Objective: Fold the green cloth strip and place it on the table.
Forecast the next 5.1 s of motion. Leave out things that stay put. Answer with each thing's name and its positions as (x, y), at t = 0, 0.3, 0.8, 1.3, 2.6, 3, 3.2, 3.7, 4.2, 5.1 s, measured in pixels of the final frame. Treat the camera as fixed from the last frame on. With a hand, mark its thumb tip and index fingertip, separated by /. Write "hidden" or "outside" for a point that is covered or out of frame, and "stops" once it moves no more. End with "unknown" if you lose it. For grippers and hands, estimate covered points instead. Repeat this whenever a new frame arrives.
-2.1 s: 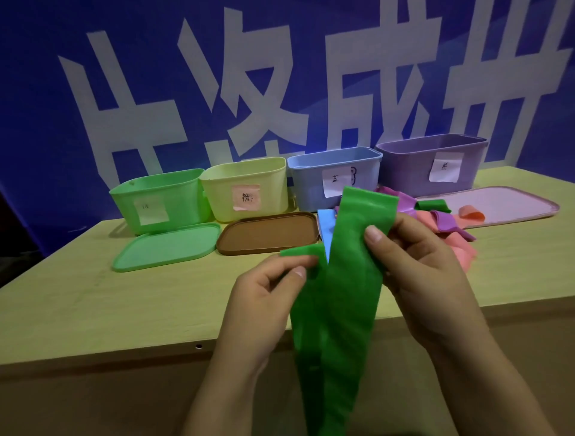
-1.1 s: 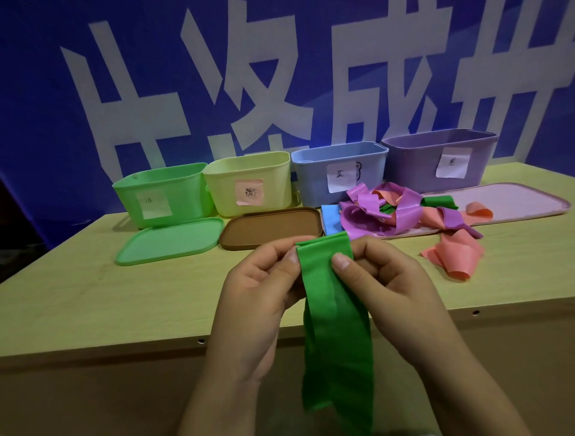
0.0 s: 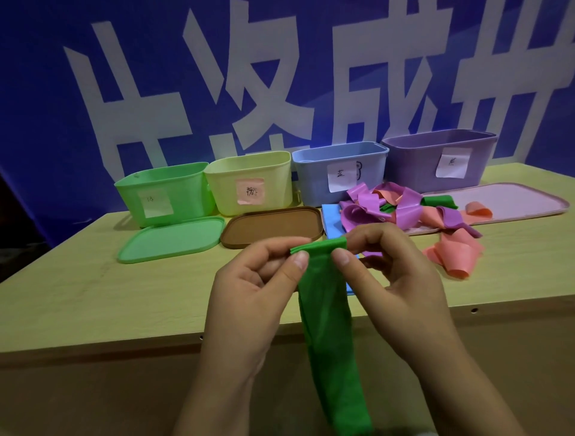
green cloth strip: (330, 333) (324, 333) (336, 337) (344, 333) (285, 251) (277, 265) (266, 252) (266, 243) (314, 265) (339, 283)
left hand: (306, 259)/(315, 238) (312, 262)/(320, 239) (315, 265)/(322, 245) (327, 276)/(312, 218) (269, 144)/(286, 143) (252, 144)/(267, 142) (235, 129)/(249, 127) (234, 128)/(249, 123) (303, 170)/(316, 162) (322, 225)/(336, 222)
right hand: (334, 254)/(344, 252) (334, 254)/(337, 246) (338, 253)/(342, 251) (336, 245)/(357, 234) (288, 337)/(282, 329) (290, 344)/(288, 344) (287, 361)/(284, 356) (295, 362)/(294, 357) (361, 348)/(354, 337) (444, 203)/(444, 207)

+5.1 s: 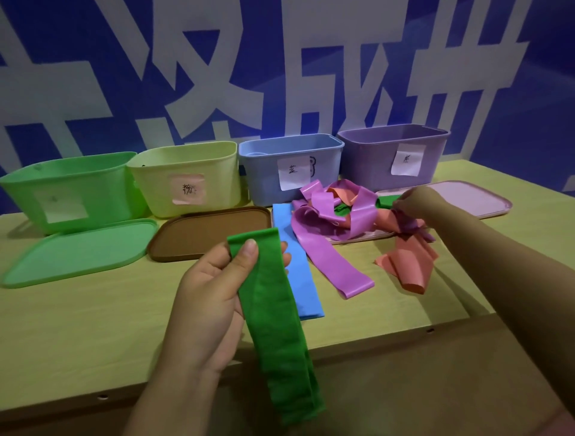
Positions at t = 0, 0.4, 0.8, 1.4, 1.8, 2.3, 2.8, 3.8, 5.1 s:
green cloth strip: (277, 325) (268, 333) (258, 349) (251, 337) (215, 406) outside outside outside outside
green cloth strip: (388, 201) (374, 187) (344, 152) (300, 188) (187, 387) (199, 421) outside outside hidden
left hand: (255, 247)/(274, 241) (249, 256)/(262, 244) (235, 257)/(224, 215) (213, 258)/(230, 241) (156, 255)/(215, 243) (229, 326)/(242, 310) (242, 339)/(270, 319) (221, 328)/(247, 306) (214, 348)/(225, 314)
right hand: (400, 204)/(400, 208) (371, 174)/(372, 171) (351, 128)/(347, 119) (360, 26)/(339, 8) (243, 293)/(218, 269) (256, 304)/(251, 296) (269, 307)/(266, 294) (258, 338)/(265, 331) (241, 343)/(250, 336)

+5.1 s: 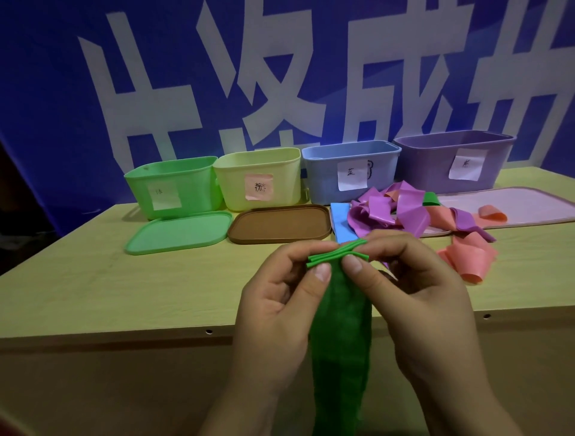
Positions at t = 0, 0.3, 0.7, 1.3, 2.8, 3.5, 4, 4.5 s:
green cloth strip: (341, 337) (346, 356) (345, 339) (319, 318) (337, 240) (320, 223) (332, 230) (328, 232)
left hand: (327, 266)/(337, 244) (334, 272)/(341, 238) (332, 266)/(340, 245) (316, 236)/(332, 220) (335, 155)/(352, 129) (321, 127)/(346, 104) (338, 115)/(373, 86) (322, 118)/(344, 94)
right hand: (343, 267)/(353, 258) (344, 279)/(359, 269) (343, 269)/(355, 261) (327, 240)/(349, 211) (320, 265)/(305, 241) (314, 278)/(296, 253) (322, 266)/(311, 242) (339, 273)/(311, 266)

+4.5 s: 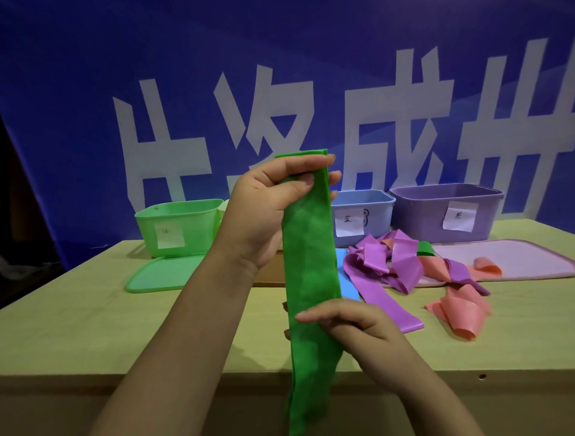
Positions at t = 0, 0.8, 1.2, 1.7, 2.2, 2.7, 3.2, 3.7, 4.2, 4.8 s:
green cloth strip: (313, 283) (296, 268) (297, 274) (301, 258) (328, 317) (324, 337) (325, 342) (330, 334) (325, 361) (317, 359)
green cloth strip: (426, 248) (426, 248) (426, 248) (426, 248) (427, 249) (427, 249) (405, 220) (386, 161) (338, 265) (341, 299)
left hand: (308, 181)/(326, 164) (281, 162)/(296, 142) (283, 172)/(298, 153) (289, 163)/(306, 143) (327, 243)/(342, 224) (316, 274)/(328, 256) (319, 287)/(328, 264) (319, 259)/(337, 253) (301, 240)/(340, 250) (323, 265)/(338, 250)
right hand: (325, 323)/(295, 315) (290, 365)/(271, 348) (289, 396)/(280, 382) (293, 402)/(287, 391) (392, 273)/(380, 273) (434, 255)/(428, 249) (412, 217)/(415, 217) (410, 147)/(407, 140) (347, 210)/(343, 197) (353, 243)/(355, 275)

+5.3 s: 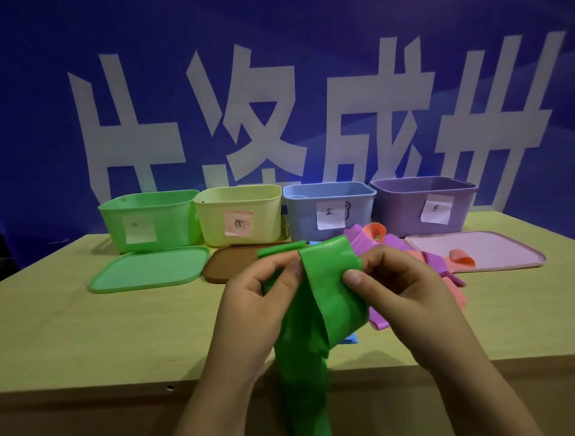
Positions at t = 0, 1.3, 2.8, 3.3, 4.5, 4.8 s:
green cloth strip: (301, 360) (306, 342) (337, 352) (338, 353) (331, 351) (325, 338)
green cloth strip: (334, 289) (372, 334) hidden hidden hidden hidden
left hand: (317, 261)/(314, 247) (296, 279)/(297, 233) (329, 280)/(340, 255) (328, 280)/(333, 259) (343, 247)/(362, 245) (338, 243)/(356, 239)
right hand: (347, 280)/(348, 283) (352, 259)/(350, 253) (339, 290)/(344, 290) (338, 292)/(367, 284) (318, 322)/(315, 319) (316, 329)/(308, 320)

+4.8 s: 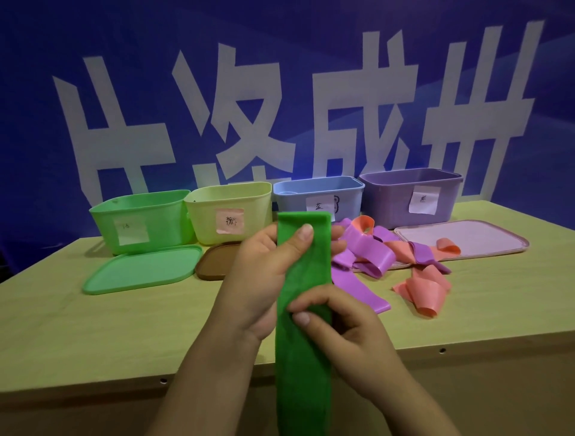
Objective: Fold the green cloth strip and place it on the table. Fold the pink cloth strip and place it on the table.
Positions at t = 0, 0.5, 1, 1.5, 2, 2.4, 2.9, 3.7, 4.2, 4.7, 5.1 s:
green cloth strip: (303, 324) (299, 288) (293, 289) (283, 266) (275, 250) (246, 269) (152, 304) (108, 271) (122, 304) (125, 312) (110, 308)
left hand: (314, 233)/(331, 229) (301, 186)/(315, 177) (284, 170)/(300, 157) (271, 136)/(281, 128) (257, 110)/(268, 102) (222, 143)/(235, 138) (171, 196)/(183, 177) (127, 318)/(131, 301) (105, 319)/(97, 290) (112, 322)/(97, 289) (99, 318)/(91, 302)
right hand: (295, 315)/(286, 307) (279, 345)/(262, 334) (275, 351)/(258, 338) (277, 360)/(256, 351) (274, 354)/(256, 355) (255, 377)/(230, 374) (178, 199)/(174, 198) (121, 155)/(133, 157) (154, 237)/(161, 235) (153, 260)/(161, 256) (140, 244)/(145, 242)

